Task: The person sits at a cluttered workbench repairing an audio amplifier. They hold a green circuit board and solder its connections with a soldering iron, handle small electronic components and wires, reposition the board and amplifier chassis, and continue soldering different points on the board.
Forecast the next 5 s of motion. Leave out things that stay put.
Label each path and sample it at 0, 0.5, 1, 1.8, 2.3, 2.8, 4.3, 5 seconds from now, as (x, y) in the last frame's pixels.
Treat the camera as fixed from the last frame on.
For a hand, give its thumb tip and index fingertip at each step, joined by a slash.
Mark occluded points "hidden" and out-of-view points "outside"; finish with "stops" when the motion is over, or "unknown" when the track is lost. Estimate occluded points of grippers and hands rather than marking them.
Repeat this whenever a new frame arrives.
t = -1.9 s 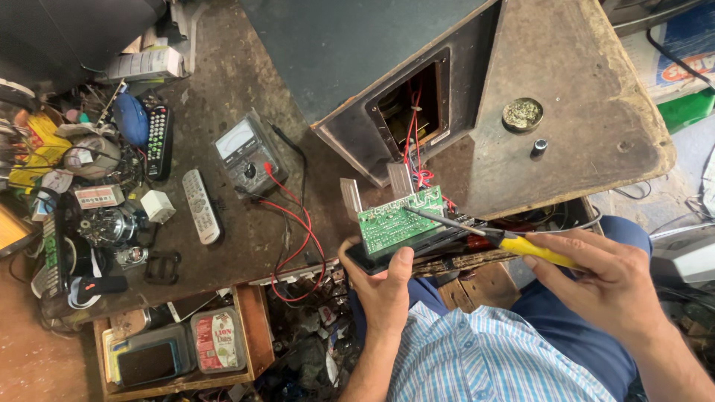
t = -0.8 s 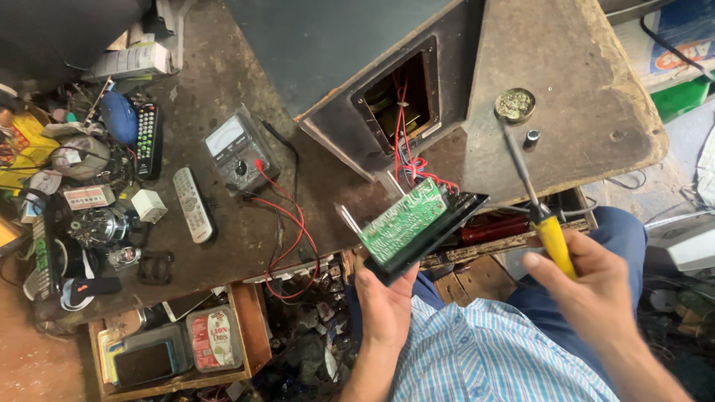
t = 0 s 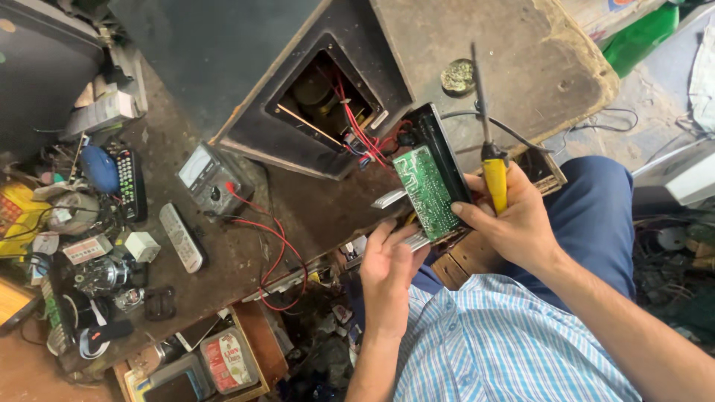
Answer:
yellow-handled soldering iron: (493, 162) (566, 220) (541, 237) (514, 252) (519, 253) (515, 251) (504, 243) (502, 243)
left hand: (402, 242)/(397, 217) (420, 244)/(395, 212) (410, 246)/(361, 192) (424, 248)/(376, 192) (431, 245)/(381, 192) (417, 248)/(375, 191) stops
right hand: (457, 205)/(473, 179) (559, 248)/(560, 226) (547, 264)/(549, 235) (536, 280)/(540, 249) (544, 279)/(544, 249) (540, 276)/(540, 244) (527, 265)/(525, 237) (526, 264)/(525, 237)

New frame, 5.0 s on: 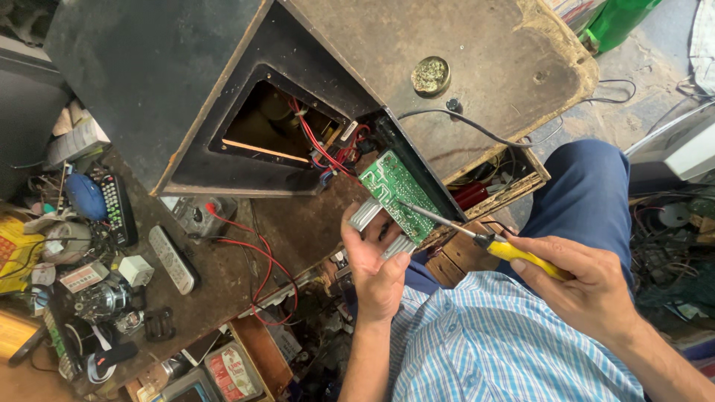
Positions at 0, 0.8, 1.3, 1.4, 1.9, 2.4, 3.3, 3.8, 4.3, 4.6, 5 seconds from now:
yellow-handled soldering iron: (492, 245) (509, 252) (498, 244) (498, 243) (496, 243) (493, 243) (496, 237) (497, 236) (503, 230) (499, 229) (494, 236)
left hand: (403, 257)/(359, 201) (402, 254)/(359, 199) (402, 256)/(358, 200) (400, 256)/(358, 200) (401, 256)/(359, 201) (401, 255)/(360, 201) (401, 255)/(360, 199) (400, 255)/(360, 200) (401, 255)/(360, 201) (391, 264)/(355, 206) (392, 268)/(352, 210)
right hand: (517, 265)/(514, 237) (540, 274)/(534, 244) (526, 267)/(520, 236) (527, 266)/(521, 235) (525, 265)/(517, 236) (522, 258)/(514, 237) (528, 255)/(521, 230) (529, 253)/(524, 227) (535, 250)/(531, 220) (533, 253)/(529, 220) (526, 261)/(523, 231)

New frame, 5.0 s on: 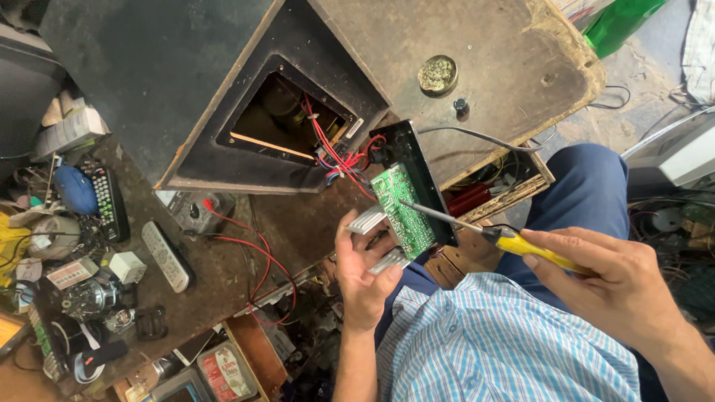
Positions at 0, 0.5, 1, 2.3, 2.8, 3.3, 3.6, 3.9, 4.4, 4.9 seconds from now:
green circuit board with black panel and heat sink: (408, 203) (407, 204) (407, 205) (403, 212) (403, 213) (401, 214) (398, 217) stops
yellow-handled soldering iron: (499, 238) (496, 236) (493, 233) (485, 238) (483, 241) (481, 243) (489, 241) (483, 251) (476, 249) (476, 251)
left hand: (396, 268)/(356, 209) (395, 268)/(356, 209) (396, 268)/(356, 210) (362, 224)/(361, 202) (370, 229)/(365, 193) (390, 233)/(366, 196) (385, 235)/(361, 194) (382, 235)/(355, 195) stops
right hand: (531, 263)/(528, 233) (527, 261)/(524, 232) (527, 259)/(520, 229) (511, 262)/(508, 232) (511, 266)/(508, 237) (512, 267)/(507, 239) (515, 265)/(512, 240) (513, 274)/(509, 246) (507, 274)/(502, 247) (507, 276)/(501, 247)

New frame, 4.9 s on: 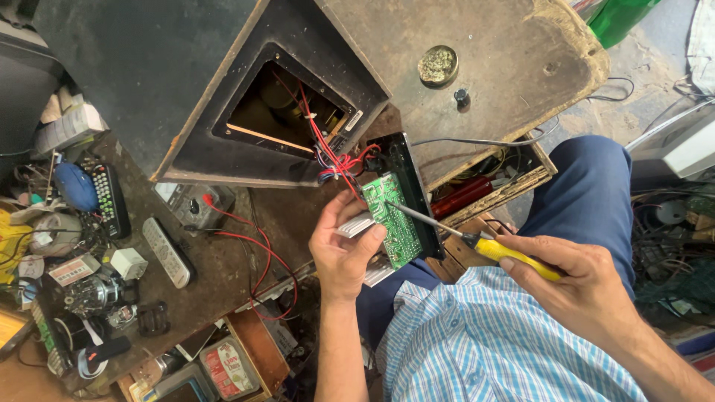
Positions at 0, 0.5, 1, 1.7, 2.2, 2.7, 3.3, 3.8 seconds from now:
right hand: (509, 268)/(504, 239) (516, 265)/(511, 237) (509, 268)/(502, 239) (503, 266)/(498, 237) (503, 266)/(498, 238) (505, 267)/(500, 237) (517, 269)/(511, 235) (519, 265)/(518, 232)

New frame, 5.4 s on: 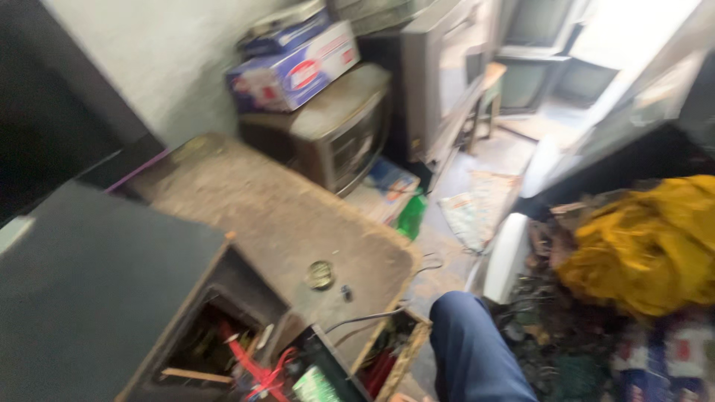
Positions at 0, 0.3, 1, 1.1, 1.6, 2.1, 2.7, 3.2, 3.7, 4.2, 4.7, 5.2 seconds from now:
green circuit board with black panel and heat sink: hidden (334, 392) (334, 392) (334, 392) (334, 392) outside outside outside outside stops
small black capacitor: (346, 293) (346, 293) (346, 293) (346, 293) (392, 337) outside outside hidden hidden hidden hidden hidden
right hand: (330, 382)/(316, 377) outside (401, 302)/(391, 278) (365, 292)/(358, 261) (390, 349)/(378, 338) outside outside (390, 341)/(383, 321) (341, 372)/(328, 363) (387, 354)/(373, 342) outside/(324, 366) outside/(303, 383)

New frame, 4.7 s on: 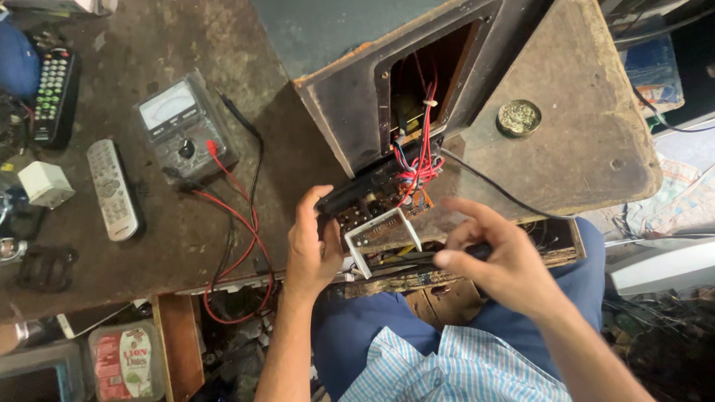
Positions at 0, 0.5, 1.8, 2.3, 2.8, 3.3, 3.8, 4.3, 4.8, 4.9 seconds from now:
small black capacitor: hidden hidden (488, 288) (483, 206) (461, 183) (464, 173) (462, 174) (462, 178) stops
right hand: (444, 261)/(447, 206) (407, 262)/(420, 202) (474, 297)/(467, 278) (492, 199)/(473, 192) (468, 186)/(458, 169) (477, 175)/(465, 158) (478, 173)/(466, 160) (473, 179)/(465, 163) stops

